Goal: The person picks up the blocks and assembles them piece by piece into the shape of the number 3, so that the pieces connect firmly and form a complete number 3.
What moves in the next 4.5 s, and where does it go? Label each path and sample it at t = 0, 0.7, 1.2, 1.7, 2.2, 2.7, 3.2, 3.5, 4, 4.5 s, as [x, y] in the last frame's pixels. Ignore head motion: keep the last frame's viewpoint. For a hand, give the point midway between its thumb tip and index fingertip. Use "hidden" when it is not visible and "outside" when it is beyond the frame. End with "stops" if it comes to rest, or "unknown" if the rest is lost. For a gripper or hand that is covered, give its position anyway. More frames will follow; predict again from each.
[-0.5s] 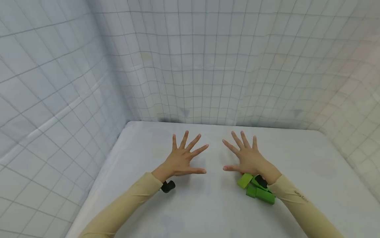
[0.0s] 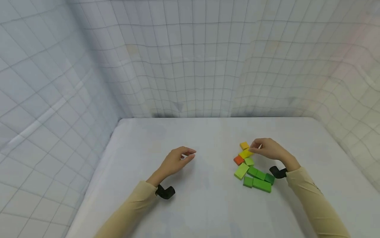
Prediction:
yellow rectangular block: [246, 153] [245, 154] [245, 154] [236, 152] [225, 155] [217, 157] [212, 159] [210, 159] [207, 159] [206, 160]
left hand: [189, 154] [198, 167] [196, 165] [194, 165] [194, 164] [194, 161] [194, 158] stops
right hand: [243, 150] [241, 151] [240, 149] [235, 148] [224, 152] [215, 154] [210, 155] [208, 157] stops

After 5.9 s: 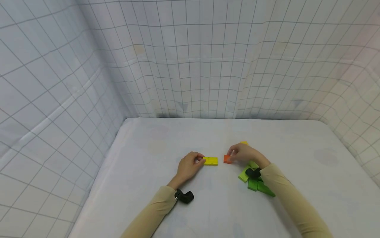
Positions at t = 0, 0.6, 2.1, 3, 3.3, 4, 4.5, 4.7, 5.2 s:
yellow-orange square block: [245, 143] [245, 143] hidden [244, 145] [242, 145] [235, 146] [234, 146] [233, 146] [230, 149]
right hand: [223, 158] [217, 159] [226, 146] [240, 143] [237, 144] [229, 145] [229, 146] [229, 146] [225, 148]

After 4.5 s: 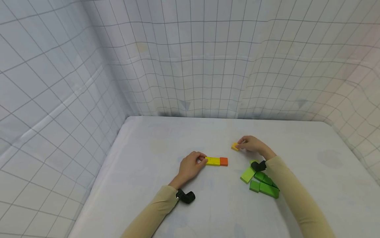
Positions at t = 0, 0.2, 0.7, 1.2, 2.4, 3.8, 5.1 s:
yellow-orange square block: [236, 146] [235, 146] [231, 148] [228, 151] stops
right hand: [231, 145] [230, 146] [227, 147] [223, 150] [222, 153] [240, 171] [249, 181]

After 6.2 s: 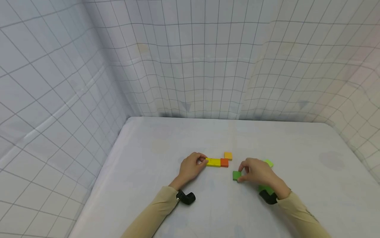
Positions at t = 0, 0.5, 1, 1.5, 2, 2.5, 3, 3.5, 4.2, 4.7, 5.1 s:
green square block: [237, 176] [232, 172] stops
green square block: [264, 178] [264, 178] [264, 178] [264, 178] [264, 178] [264, 178] [264, 178] [263, 180] [244, 186] [238, 185] [233, 183]
right hand: [232, 176] [228, 173] [226, 172] [225, 171] [226, 169] [250, 164] [261, 177] [259, 182] [239, 188] [235, 185] [230, 183]

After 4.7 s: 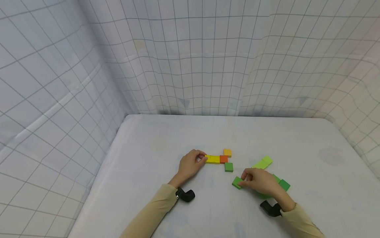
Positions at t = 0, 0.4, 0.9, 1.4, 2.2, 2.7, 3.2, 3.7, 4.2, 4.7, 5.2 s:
green square block: [237, 182] [232, 180] [230, 178] stops
long green block: [264, 190] [264, 190] [264, 190] [264, 190] [264, 190] [264, 190] [267, 192] [263, 192] [249, 192] [240, 197] [219, 197]
right hand: [234, 182] [229, 180] [227, 179] [227, 178] [227, 177] [231, 176] [261, 190] [257, 191] [246, 189] [240, 194] [218, 195]

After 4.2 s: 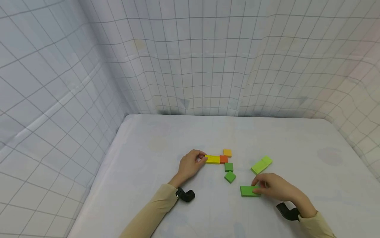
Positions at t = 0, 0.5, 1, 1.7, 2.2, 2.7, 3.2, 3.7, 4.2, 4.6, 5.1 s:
long green block: [250, 191] [241, 197] [220, 196] [213, 192] [213, 189] [214, 184] [215, 182] stops
right hand: [246, 189] [240, 194] [218, 195] [212, 192] [213, 191] [213, 186] [214, 185] stops

